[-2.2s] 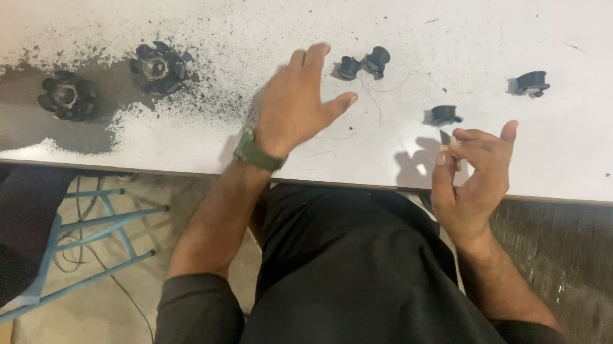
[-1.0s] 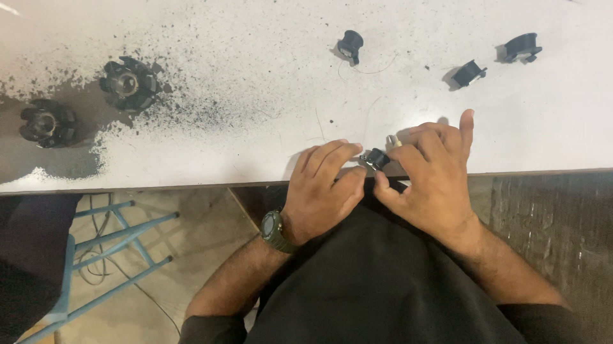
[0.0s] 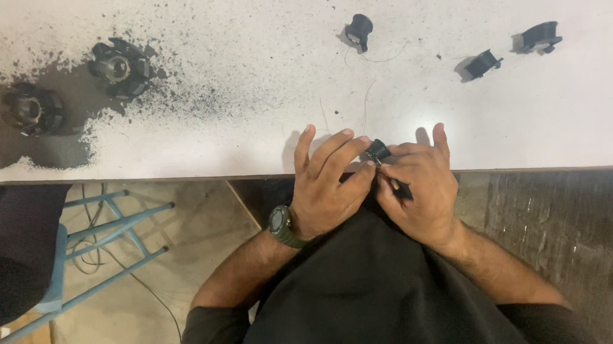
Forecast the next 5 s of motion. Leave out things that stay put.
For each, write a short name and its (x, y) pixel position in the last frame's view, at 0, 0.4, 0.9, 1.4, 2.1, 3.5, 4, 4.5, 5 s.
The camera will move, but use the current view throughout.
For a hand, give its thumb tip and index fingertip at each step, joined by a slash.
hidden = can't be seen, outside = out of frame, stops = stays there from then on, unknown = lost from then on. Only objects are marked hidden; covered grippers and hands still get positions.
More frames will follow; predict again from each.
small blade with taped handle: (391, 179) (388, 174) (378, 164) (396, 122) (394, 135) hidden (427, 132) (395, 122) (390, 132)
small black coil bobbin: (377, 151) (374, 149) (373, 148) (381, 145) (383, 155) (384, 157) (494, 96) stops
small black coil bobbin: (359, 31) (359, 31) (359, 31) (359, 31) (359, 31) (359, 31) (362, 42) (353, 145) (371, 149)
left hand: (368, 165)/(369, 165) (363, 163)/(361, 158) (358, 167)/(360, 156) (359, 156)/(384, 115) (367, 169)/(369, 159) (371, 167)/(364, 163) (343, 35)/outside (355, 160)/(354, 129) (360, 163)/(362, 157)
right hand: (383, 174)/(388, 169) (383, 175)/(388, 176) (384, 169)/(382, 171) (380, 159)/(387, 131) (379, 169)/(384, 145) (389, 176)/(394, 173) (437, 145)/(430, 136) (379, 165)/(387, 135) (376, 167)/(383, 141)

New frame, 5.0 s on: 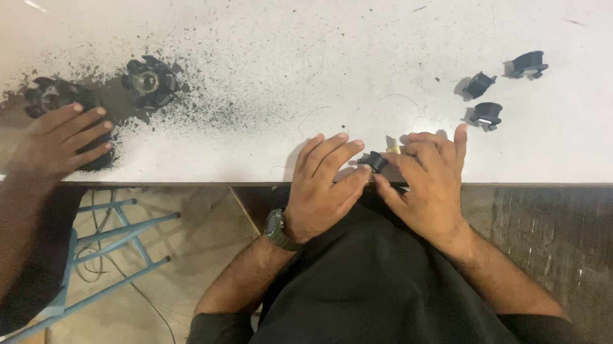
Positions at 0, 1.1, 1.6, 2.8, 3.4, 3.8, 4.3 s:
small blade with taped handle: (393, 147) (386, 190) (380, 187) (386, 151) (382, 152) (384, 149) (385, 186)
left hand: (364, 175)/(366, 169) (368, 178)/(368, 178) (361, 176)/(360, 172) (352, 174)/(352, 168) (351, 174)/(357, 168) (356, 171)/(354, 167) (366, 172)/(365, 168)
right hand: (379, 179)/(386, 155) (381, 190)/(387, 185) (379, 190)/(384, 191) (371, 184)/(378, 162) (370, 187)/(376, 164) (373, 185)/(378, 160) (384, 189)/(392, 185)

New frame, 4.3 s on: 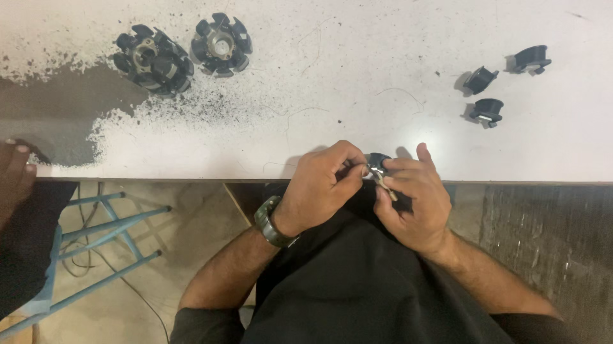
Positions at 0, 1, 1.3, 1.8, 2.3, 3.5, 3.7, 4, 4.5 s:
small blade with taped handle: (382, 183) (452, 153) (488, 52) (297, 247) (423, 136) (391, 165) (392, 176) (389, 174) (389, 170)
small black coil bobbin: (376, 164) (463, 110) hidden hidden hidden hidden hidden hidden hidden
round black stator: (221, 45) (221, 45) (221, 45) (221, 38) (302, 106) (365, 157) stops
left hand: (363, 169)/(362, 164) (378, 159)/(379, 154) (291, 160)/(291, 156) (262, 58)/outside (309, 138)/(300, 45) (366, 166)/(362, 146) (362, 165)/(361, 152) (359, 166)/(359, 156) (359, 161)/(356, 156)
right hand: (380, 186)/(389, 182) (448, 154)/(460, 143) (492, 65)/(496, 42) (311, 240)/(314, 231) (428, 148)/(434, 144) (389, 169)/(398, 160) (384, 173)/(391, 164) (383, 169)/(388, 161) (382, 168)/(388, 159)

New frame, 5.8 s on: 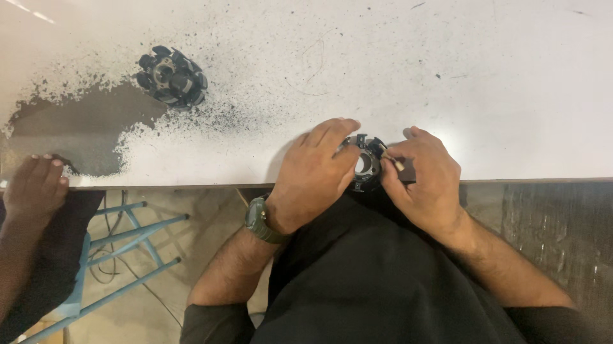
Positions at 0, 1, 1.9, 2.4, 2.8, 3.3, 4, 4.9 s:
small blade with taped handle: (396, 162) (392, 178) (391, 180) (382, 169) (384, 166) (470, 107) (437, 137) (399, 169)
round black stator: (362, 163) (371, 169) (373, 169) (374, 168) (374, 166) (549, 25) stops
round black stator: (168, 74) (168, 74) (168, 74) (168, 74) (168, 74) (168, 74) (365, 153) (373, 156)
left hand: (352, 162)/(353, 152) (355, 164)/(353, 155) (355, 163)/(353, 154) (356, 165)/(351, 157) (345, 168)/(342, 161) (229, 109)/(129, 65) (375, 185)/(365, 110) (372, 160)/(371, 147)
right hand: (386, 158)/(393, 150) (385, 175)/(390, 172) (382, 174)/(387, 171) (380, 175)/(386, 172) (388, 167)/(390, 163) (470, 116)/(478, 114) (439, 142)/(456, 134) (392, 167)/(399, 158)

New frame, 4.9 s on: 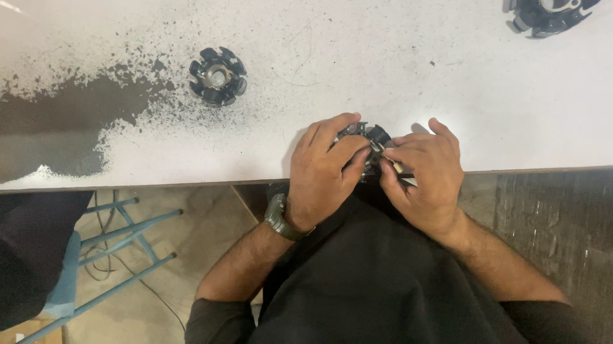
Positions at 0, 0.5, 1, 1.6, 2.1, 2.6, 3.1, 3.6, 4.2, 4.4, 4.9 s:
small blade with taped handle: (393, 162) (392, 162) (391, 157) (391, 153) (403, 148) (405, 150) (392, 153) (390, 153) (436, 108) (459, 94) (413, 137)
round black stator: (365, 150) (365, 148) (367, 146) (374, 154) (375, 155) (381, 157) (377, 157) (376, 155) (415, 112) (475, 59) (475, 59)
round black stator: (217, 76) (217, 76) (217, 76) (217, 76) (217, 76) (217, 76) (217, 76) (217, 76) (219, 71) (237, 78) (358, 143)
left hand: (364, 153)/(363, 140) (368, 158)/(365, 147) (364, 148)/(360, 144) (366, 144)/(365, 132) (366, 146)/(365, 129) (370, 152)/(372, 141) (364, 148)/(363, 138) (363, 157)/(361, 147) (272, 108)/(229, 62) (258, 113)/(184, 39) (377, 174)/(357, 107)
right hand: (385, 160)/(392, 151) (383, 157)/(387, 147) (385, 156)/(391, 149) (392, 157)/(401, 155) (397, 151)/(410, 143) (395, 149)/(403, 140) (388, 157)/(395, 154) (385, 157)/(393, 153) (430, 114)/(437, 111) (457, 102)/(467, 99) (412, 143)/(423, 133)

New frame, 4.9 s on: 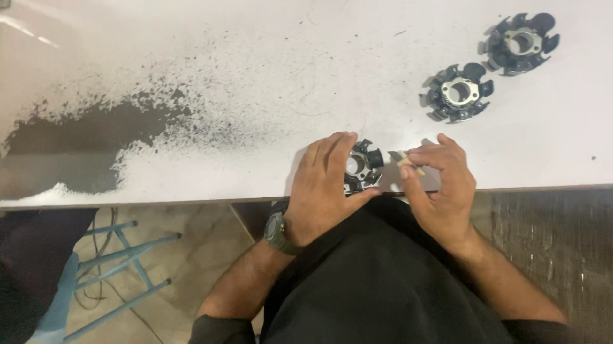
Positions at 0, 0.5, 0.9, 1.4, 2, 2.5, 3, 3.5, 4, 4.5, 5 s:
small blade with taped handle: (406, 161) (396, 162) (390, 165) (384, 178) (385, 176) (379, 176) (389, 170) (387, 170) (378, 175) (377, 178) (369, 165)
left hand: (375, 194)/(355, 133) (344, 149)/(335, 142) (356, 168)/(357, 154) (355, 170)/(353, 161) (359, 170)/(354, 165) (355, 167)/(350, 162) (345, 163)/(345, 155) (348, 171)/(349, 161) (349, 164)/(348, 155) (344, 172)/(342, 160) (330, 166)/(326, 160)
right hand: (406, 165)/(415, 157) (387, 162)/(394, 154) (385, 170)/(394, 160) (377, 177)/(381, 169) (378, 176)/(382, 167) (378, 176)/(378, 170) (380, 166)/(383, 158) (376, 165)/(379, 158) (373, 177)/(380, 171) (372, 178)/(376, 174) (372, 171)/(373, 166)

